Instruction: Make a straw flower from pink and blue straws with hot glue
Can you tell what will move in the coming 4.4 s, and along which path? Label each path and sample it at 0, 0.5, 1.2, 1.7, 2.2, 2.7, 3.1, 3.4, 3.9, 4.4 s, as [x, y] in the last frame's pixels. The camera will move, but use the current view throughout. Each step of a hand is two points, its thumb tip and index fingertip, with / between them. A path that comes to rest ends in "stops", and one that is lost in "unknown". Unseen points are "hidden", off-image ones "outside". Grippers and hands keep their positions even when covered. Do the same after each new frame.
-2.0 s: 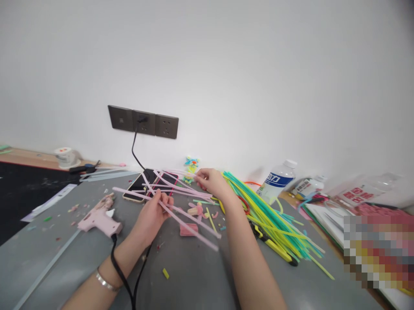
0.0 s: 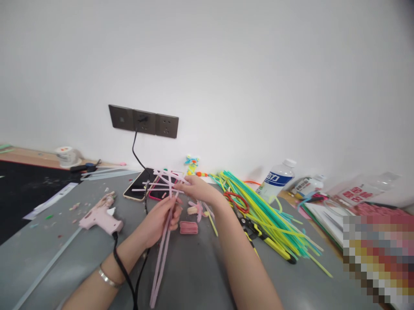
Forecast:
bunch of long pink straws: [166, 231] [174, 220] [206, 216] [180, 221] [184, 204] [177, 219] [172, 219] [166, 223] [169, 222] [167, 225]
left hand: [179, 196]/[181, 204] [181, 198]/[187, 204] [164, 187]/[173, 187] [160, 183]/[174, 179] [167, 189]/[172, 183] [185, 202]/[191, 208] [182, 200]/[187, 207] [179, 196]/[182, 203] [179, 200]/[177, 200] [173, 193]/[172, 198]
right hand: [174, 187]/[184, 190] [172, 182]/[178, 192] [183, 180]/[196, 191] [167, 201]/[172, 202] [187, 173]/[190, 177] [169, 183]/[174, 187] [178, 173]/[177, 185] [187, 167]/[185, 177] [195, 157]/[185, 172] [178, 174]/[178, 191]

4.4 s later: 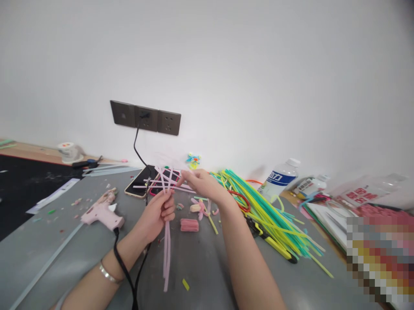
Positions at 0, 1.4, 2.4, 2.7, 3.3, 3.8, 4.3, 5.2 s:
left hand: [174, 190]/[173, 196] [174, 189]/[169, 200] [170, 191]/[170, 190] [173, 190]/[173, 190] [177, 193]/[176, 199] [170, 185]/[163, 202] [168, 184]/[165, 194] [169, 189]/[168, 193]
right hand: [180, 171]/[179, 188] [163, 214]/[179, 220] [193, 182]/[193, 183] [187, 186]/[193, 188] [173, 203]/[181, 212] [172, 196]/[176, 213] [187, 187]/[186, 189] [193, 187]/[193, 189]

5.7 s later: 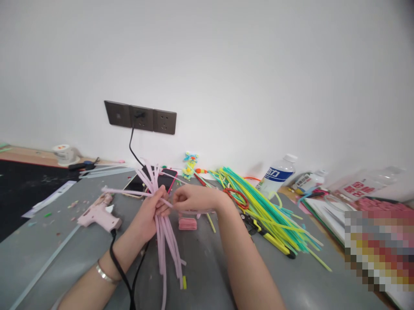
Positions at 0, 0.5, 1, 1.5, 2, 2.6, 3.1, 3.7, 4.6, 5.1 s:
bunch of long pink straws: [162, 220] [164, 213] [163, 175] [186, 170] [183, 174] [180, 176] stops
left hand: [166, 183]/[163, 198] [150, 181]/[156, 196] [145, 181]/[159, 179] [148, 183]/[162, 182] [151, 184]/[164, 185] [153, 184]/[166, 186] [153, 184]/[166, 186] [155, 185]/[167, 188] [184, 204]/[182, 204] [179, 198]/[177, 202]
right hand: [175, 209]/[180, 212] [153, 216]/[168, 220] [184, 179]/[186, 188] [197, 171]/[197, 182] [190, 186]/[195, 178] [196, 190]/[193, 188] [199, 188]/[194, 188] [198, 192]/[195, 192] [187, 193]/[181, 195] [185, 194]/[186, 197]

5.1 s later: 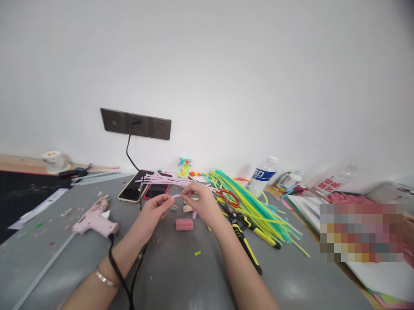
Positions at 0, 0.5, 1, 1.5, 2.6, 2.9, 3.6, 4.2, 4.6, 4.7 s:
short pink straw piece: [177, 196] [182, 202] [182, 200] [175, 198] [182, 209] [182, 209] [181, 206] [168, 199] [170, 201] [171, 201]
left hand: [177, 199]/[174, 204] [181, 203]/[178, 211] [183, 205]/[177, 212] [173, 195]/[172, 200] [187, 215]/[181, 222] [185, 216]/[181, 221] [187, 213]/[182, 219] [178, 201]/[176, 205] [179, 203]/[178, 209] [179, 203]/[178, 209]
right hand: [182, 196]/[182, 198] [189, 198]/[187, 201] [189, 197]/[188, 202] [181, 203]/[181, 210] [185, 201]/[180, 205] [181, 205]/[177, 207] [183, 204]/[181, 204] [180, 205]/[180, 207] [182, 203]/[179, 207] [183, 203]/[179, 206]

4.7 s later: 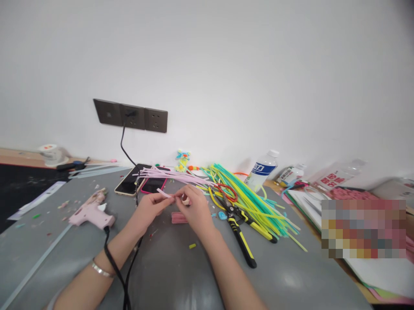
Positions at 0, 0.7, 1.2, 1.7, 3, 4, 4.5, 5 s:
short pink straw piece: [166, 195] [171, 191] [175, 189] [180, 197] [173, 197] [184, 200] [175, 199] [174, 198]
left hand: [174, 197]/[174, 203] [170, 192]/[169, 197] [176, 198]/[175, 201] [180, 200]/[177, 206] [170, 193]/[170, 196] [181, 208]/[179, 213] [174, 197]/[172, 202] [173, 194]/[171, 200]

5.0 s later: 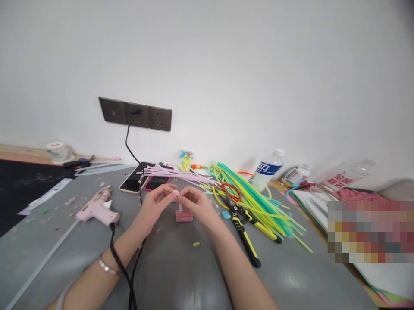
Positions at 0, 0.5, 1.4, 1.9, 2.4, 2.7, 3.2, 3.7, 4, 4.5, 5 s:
short pink straw piece: [178, 196] [183, 201] [179, 198] [177, 195] [180, 199] [179, 199] [178, 198] [178, 197] [176, 197] [180, 202] [182, 205]
left hand: [178, 193]/[175, 198] [184, 202]/[183, 207] [177, 197]/[177, 200] [177, 193]/[175, 201] [182, 197]/[181, 202] [182, 199]/[179, 205] [181, 197]/[178, 203] [179, 195]/[175, 202] [178, 193]/[174, 201] [182, 200]/[181, 205] [184, 204]/[178, 212]
right hand: [177, 196]/[181, 199] [183, 199]/[182, 200] [175, 201]/[183, 205] [173, 198]/[179, 202] [183, 195]/[181, 197] [182, 197]/[179, 199] [182, 196]/[182, 201] [175, 200]/[180, 203] [175, 197]/[178, 201] [178, 205]/[182, 207] [183, 206]/[187, 209]

